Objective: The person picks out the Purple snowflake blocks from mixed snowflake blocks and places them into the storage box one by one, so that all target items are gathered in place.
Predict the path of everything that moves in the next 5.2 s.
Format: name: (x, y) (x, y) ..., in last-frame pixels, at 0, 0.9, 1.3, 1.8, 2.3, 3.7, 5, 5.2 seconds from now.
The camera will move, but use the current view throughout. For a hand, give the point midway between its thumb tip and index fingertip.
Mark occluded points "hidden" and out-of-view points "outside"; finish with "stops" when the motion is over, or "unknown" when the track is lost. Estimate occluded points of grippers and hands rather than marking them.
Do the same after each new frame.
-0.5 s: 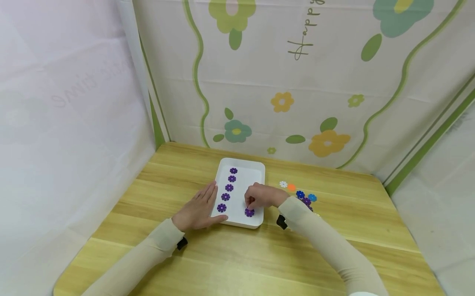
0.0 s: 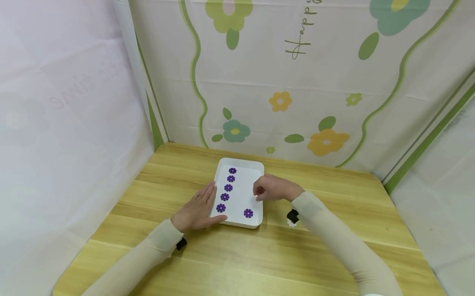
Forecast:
purple snowflake block: hidden (307, 209) (307, 209) (307, 208) (307, 210) (268, 190) (249, 200) (249, 200)
right hand: (256, 201) (310, 204) (311, 212) (308, 211) (309, 208) (269, 188) (249, 199) (248, 199)

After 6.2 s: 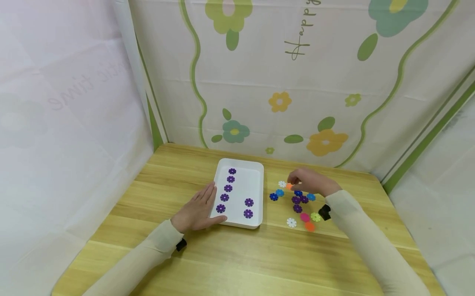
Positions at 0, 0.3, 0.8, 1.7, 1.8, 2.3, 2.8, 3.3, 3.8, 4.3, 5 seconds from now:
purple snowflake block: (304, 200) (304, 200) (304, 198) (307, 200) (307, 199) (295, 190) (273, 183) (255, 182) (249, 189) stops
right hand: (290, 189) (303, 192) (304, 201) (307, 200) (307, 198) (297, 190) (274, 184) (256, 182) (249, 187) (249, 187) (278, 185)

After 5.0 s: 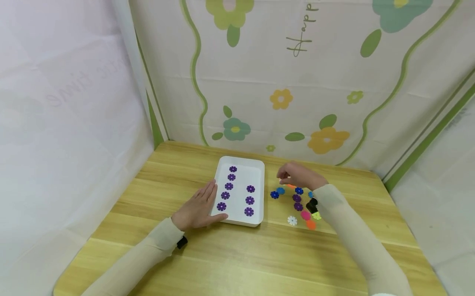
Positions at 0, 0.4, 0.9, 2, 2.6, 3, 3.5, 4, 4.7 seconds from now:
purple snowflake block: (297, 197) (297, 197) (297, 198) (296, 197) (294, 193) (284, 180) (263, 171) (251, 173) (252, 179)
right hand: (279, 183) (297, 194) (297, 199) (295, 199) (295, 192) (286, 180) (264, 171) (251, 173) (251, 177)

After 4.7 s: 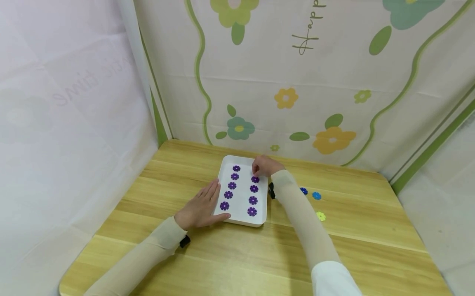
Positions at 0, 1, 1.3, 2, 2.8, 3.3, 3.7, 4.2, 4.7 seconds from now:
purple snowflake block: (302, 208) (302, 208) (302, 208) (301, 207) (303, 205) (299, 195) (285, 180) (269, 167) (258, 168)
right hand: (254, 177) (291, 192) (302, 202) (302, 213) (305, 205) (302, 194) (287, 179) (270, 166) (258, 167)

